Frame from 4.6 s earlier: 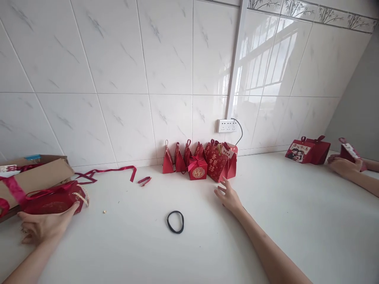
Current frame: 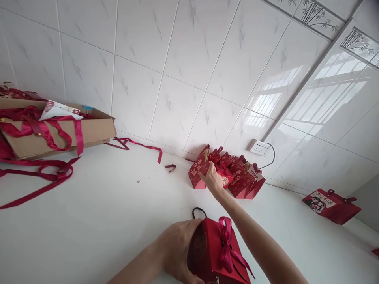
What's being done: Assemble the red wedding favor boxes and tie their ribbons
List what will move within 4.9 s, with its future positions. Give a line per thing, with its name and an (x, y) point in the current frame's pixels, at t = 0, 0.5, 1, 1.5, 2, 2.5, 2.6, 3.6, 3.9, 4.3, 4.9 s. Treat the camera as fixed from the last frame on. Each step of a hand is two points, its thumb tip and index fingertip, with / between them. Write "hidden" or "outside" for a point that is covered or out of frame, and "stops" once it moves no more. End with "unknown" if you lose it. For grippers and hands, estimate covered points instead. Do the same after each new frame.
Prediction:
red floral triangular favor box with gold loop: (200, 170) (197, 160) stops
red box with satin bow and rope handles: (218, 252) (216, 237) (228, 275) (220, 243) (216, 208) (211, 216) (210, 214) (224, 240) (223, 234) (216, 218) (216, 213)
black elastic band: (199, 214) (199, 214) (201, 221) (227, 201) (232, 203) (238, 204) stops
left hand: outside/(210, 231) (206, 262)/(205, 229) outside/(214, 237) (213, 282)/(206, 221) (213, 231)/(206, 197) (192, 199)/(194, 197) (190, 194)/(190, 191) (212, 210)/(203, 219) (211, 210)/(206, 221) (204, 206)/(197, 219) (202, 204)/(199, 215)
right hand: (201, 173)/(206, 164) (191, 166)/(194, 160) (200, 218)/(197, 210) (226, 200)/(221, 201) (228, 212)/(228, 199) (237, 213)/(228, 212) (239, 208)/(231, 211) (235, 210)/(248, 234) (232, 213)/(243, 233) (232, 217)/(236, 230) (232, 212)/(236, 228)

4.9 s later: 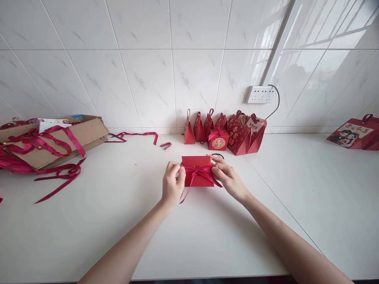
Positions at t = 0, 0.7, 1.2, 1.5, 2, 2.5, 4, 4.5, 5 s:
left hand: (182, 167)/(181, 176) (185, 169)/(187, 173) (201, 188)/(209, 188) (201, 187)/(209, 189) (200, 185)/(206, 187) (198, 182)/(204, 183) (199, 181)/(203, 182) (201, 183)/(207, 183) (201, 186)/(209, 185)
right hand: (211, 166)/(220, 179) (204, 188)/(213, 150) (201, 185)/(220, 150) (200, 186)/(221, 150) (203, 183)/(219, 151) (204, 183)/(219, 150) (199, 182)/(214, 152) (197, 186)/(216, 153) (198, 187)/(219, 153)

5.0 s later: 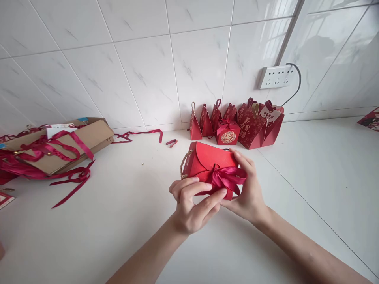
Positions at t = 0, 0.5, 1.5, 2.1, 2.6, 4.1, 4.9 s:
red box with satin bow and rope handles: (212, 169) (211, 170) (214, 167) (213, 171) (215, 169) (240, 149) (210, 165)
left hand: (215, 191)/(223, 189) (215, 191)/(224, 189) (212, 186)/(224, 185) (212, 187)/(224, 189) (212, 189)/(224, 189) (215, 201)/(226, 204) (252, 246)/(251, 233)
right hand: (210, 191)/(235, 151) (211, 191)/(235, 151) (211, 187)/(235, 150) (212, 191)/(235, 153) (212, 191)/(236, 153) (252, 144)/(231, 152) (226, 159)/(207, 166)

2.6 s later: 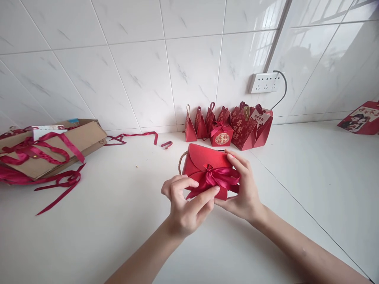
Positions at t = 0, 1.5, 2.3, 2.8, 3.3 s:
red box with satin bow and rope handles: (208, 170) (232, 151) (204, 167) (216, 164) (209, 167)
left hand: (206, 190)/(217, 190) (209, 203)/(220, 205) (245, 244)/(244, 232) (229, 233)/(222, 248) (192, 181)/(181, 156)
right hand: (206, 193)/(227, 155) (243, 146)/(224, 154) (219, 161)/(201, 168) (227, 157)/(211, 168) (224, 160)/(207, 165)

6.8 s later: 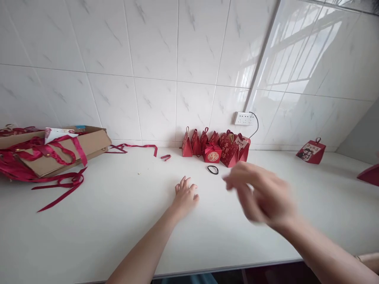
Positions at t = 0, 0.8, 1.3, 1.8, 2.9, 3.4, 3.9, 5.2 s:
red window favor bag with wedding couple card: (243, 148) (241, 148) (272, 142) (205, 171) (211, 173) (214, 171) (214, 174) (207, 176)
left hand: (195, 195)/(197, 189) (196, 193)/(198, 190) (200, 190)/(200, 183) (199, 186)/(193, 172) (203, 189)/(202, 179) (194, 186)/(195, 184) (191, 187)/(192, 190) (191, 193)/(200, 185)

